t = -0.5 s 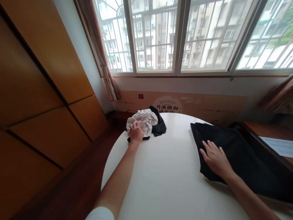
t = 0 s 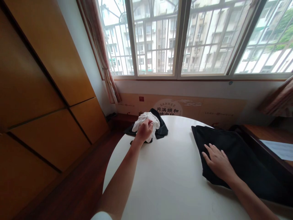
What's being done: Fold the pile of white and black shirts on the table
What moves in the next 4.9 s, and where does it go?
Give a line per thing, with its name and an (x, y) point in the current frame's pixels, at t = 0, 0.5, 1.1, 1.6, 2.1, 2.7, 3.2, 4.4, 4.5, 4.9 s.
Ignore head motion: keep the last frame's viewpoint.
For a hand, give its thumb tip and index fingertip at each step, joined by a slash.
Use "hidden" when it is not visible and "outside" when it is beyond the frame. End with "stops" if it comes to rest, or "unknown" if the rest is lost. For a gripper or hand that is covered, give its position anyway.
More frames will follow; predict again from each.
white T-shirt: (147, 123) (177, 173) (178, 162) (187, 157) (182, 163) (185, 167) (185, 170) (180, 162) (183, 165) (186, 158)
left hand: (151, 125)/(153, 124) (174, 149)/(174, 152) (168, 145)/(165, 145) (163, 143)/(157, 144) (151, 141)/(149, 140) (166, 133)/(165, 136) (176, 134)/(166, 138) (162, 125)/(157, 126) (165, 128)/(160, 128) (176, 134)/(176, 135)
right hand: (204, 153)/(205, 146) (192, 166)/(187, 157) (204, 151)/(201, 158) (217, 146)/(210, 149) (212, 151)/(211, 147) (219, 152)/(215, 148) (184, 148)/(185, 140) (191, 132)/(193, 134) (192, 131)/(194, 133) (191, 131)/(194, 121)

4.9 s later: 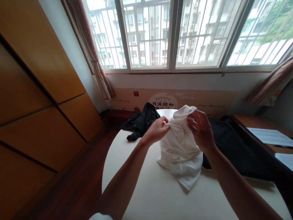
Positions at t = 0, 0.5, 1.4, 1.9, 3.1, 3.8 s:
white T-shirt: (181, 148) (166, 161) (167, 141) (170, 140) stops
left hand: (172, 126)/(172, 127) (168, 149)/(157, 144) (148, 125)/(146, 126) (153, 122)/(152, 124) stops
right hand: (186, 122)/(189, 112) (175, 140)/(176, 138) (195, 130)/(201, 128) (204, 132)/(205, 131) (205, 129)/(201, 126) (201, 131)/(201, 133)

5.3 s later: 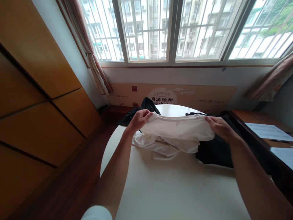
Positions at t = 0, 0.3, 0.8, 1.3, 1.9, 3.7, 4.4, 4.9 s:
white T-shirt: (171, 134) (170, 135) (169, 145) (162, 142) (153, 137) (161, 138) (168, 136) (167, 129)
left hand: (154, 113)/(151, 118) (159, 119)/(157, 119) (181, 135)/(182, 131) (159, 112)/(157, 114) (149, 110)/(145, 113) unknown
right hand: (203, 117)/(201, 123) (206, 112)/(205, 119) (192, 112)/(184, 116) (170, 134)/(173, 129) (170, 139)/(175, 143) (174, 145)/(174, 141) (188, 136)/(193, 140) (180, 146)/(182, 147)

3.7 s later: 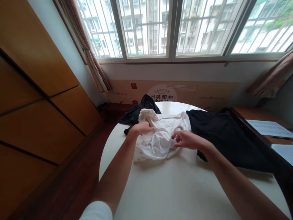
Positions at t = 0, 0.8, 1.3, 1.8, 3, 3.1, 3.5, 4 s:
white T-shirt: (160, 136) (168, 134) (167, 126) (175, 154) (177, 157) (177, 157) (176, 159) (176, 154)
right hand: (174, 143)/(174, 139) (189, 134)/(194, 138) (181, 144)/(183, 145) (210, 193)/(196, 180) unknown

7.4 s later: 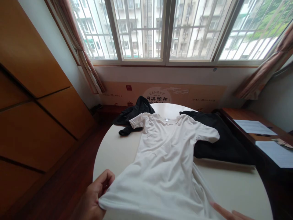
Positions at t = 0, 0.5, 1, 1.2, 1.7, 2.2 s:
white T-shirt: (166, 165) (165, 166) (164, 166) (164, 163) (161, 155) (160, 158)

